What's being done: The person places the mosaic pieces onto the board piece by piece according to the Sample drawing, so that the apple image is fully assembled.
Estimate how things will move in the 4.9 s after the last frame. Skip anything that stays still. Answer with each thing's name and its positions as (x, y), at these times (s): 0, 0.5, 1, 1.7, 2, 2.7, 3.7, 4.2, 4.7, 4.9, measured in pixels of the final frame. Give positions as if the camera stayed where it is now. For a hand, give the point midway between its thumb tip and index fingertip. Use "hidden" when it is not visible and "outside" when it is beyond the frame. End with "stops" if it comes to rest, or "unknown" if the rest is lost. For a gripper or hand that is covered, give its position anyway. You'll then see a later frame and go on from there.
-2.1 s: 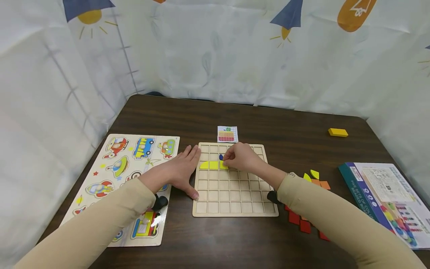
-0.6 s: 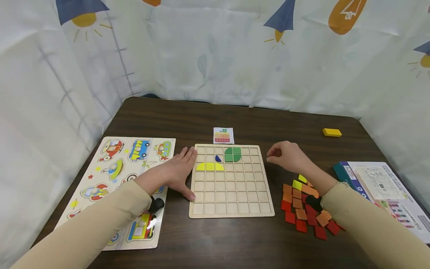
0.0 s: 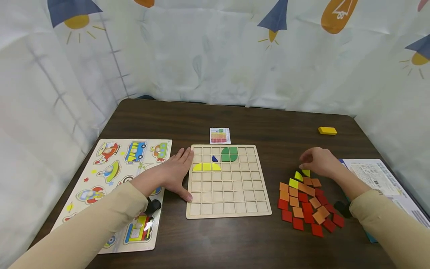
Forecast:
yellow quarter-circle tile: (306, 173) (306, 172) (306, 170) (269, 157) (253, 158) (226, 167) stops
right hand: (296, 165) (302, 173) (301, 171) (263, 158) (248, 159) (221, 167) (219, 168) (228, 166) (268, 169) (281, 175)

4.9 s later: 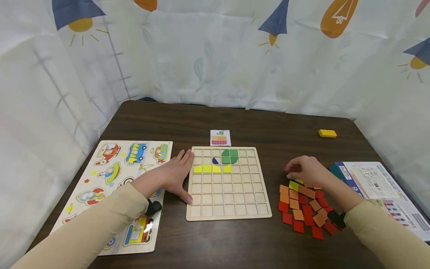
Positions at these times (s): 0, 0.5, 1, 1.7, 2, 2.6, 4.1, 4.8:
yellow square tile: (294, 185) (293, 184) (293, 182) (272, 167) (249, 165) (236, 168) stops
right hand: (281, 177) (286, 187) (285, 185) (268, 169) (244, 166) (231, 167) (260, 168) (293, 179)

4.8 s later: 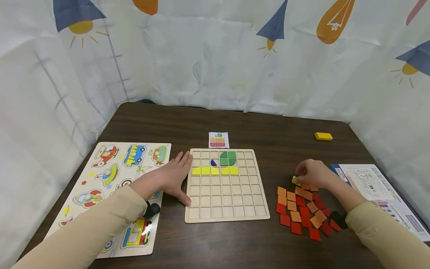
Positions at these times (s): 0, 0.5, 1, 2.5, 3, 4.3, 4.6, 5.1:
yellow quarter-circle tile: (296, 180) (293, 177) (270, 168) (243, 171) stops
orange square tile: (282, 192) (282, 192) (282, 192) (282, 192) (282, 192) (279, 183) (277, 179) (251, 175)
right hand: (291, 180) (287, 181) (266, 169) (237, 172) (250, 172) (273, 187) (270, 183) (246, 177)

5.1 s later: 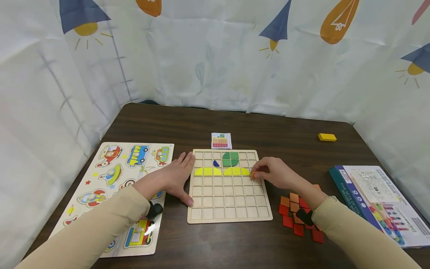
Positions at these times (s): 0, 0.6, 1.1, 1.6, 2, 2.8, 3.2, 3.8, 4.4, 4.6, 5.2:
orange square tile: (254, 176) (247, 180) stops
orange square tile: (302, 194) (302, 194) (302, 194) (302, 194) (302, 194) (300, 190) (294, 181) (253, 183) (249, 190) stops
right hand: (248, 177) (242, 181) (241, 181) (264, 178) (292, 189) (294, 192) (289, 184) (249, 186) (242, 190) (242, 190) (246, 194)

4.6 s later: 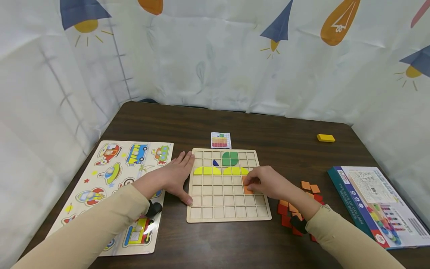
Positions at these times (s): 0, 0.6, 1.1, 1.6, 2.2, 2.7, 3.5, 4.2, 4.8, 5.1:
orange square tile: (306, 185) (306, 185) (306, 185) (306, 185) (304, 183) (285, 173) (239, 178) stops
right hand: (241, 190) (245, 194) (269, 178) (297, 183) (297, 184) (279, 174) (234, 176) (231, 180) (252, 177) (279, 175)

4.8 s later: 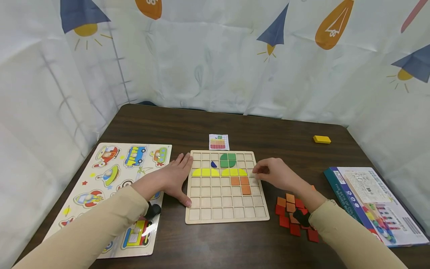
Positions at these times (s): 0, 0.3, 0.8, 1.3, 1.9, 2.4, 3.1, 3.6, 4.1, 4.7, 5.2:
orange square tile: (313, 188) (313, 188) (313, 188) (311, 189) (296, 177) (260, 175) (237, 190) stops
right hand: (250, 178) (277, 176) (307, 188) (307, 192) (292, 179) (258, 177) (232, 189) (231, 192) (232, 195) (261, 186) (281, 197)

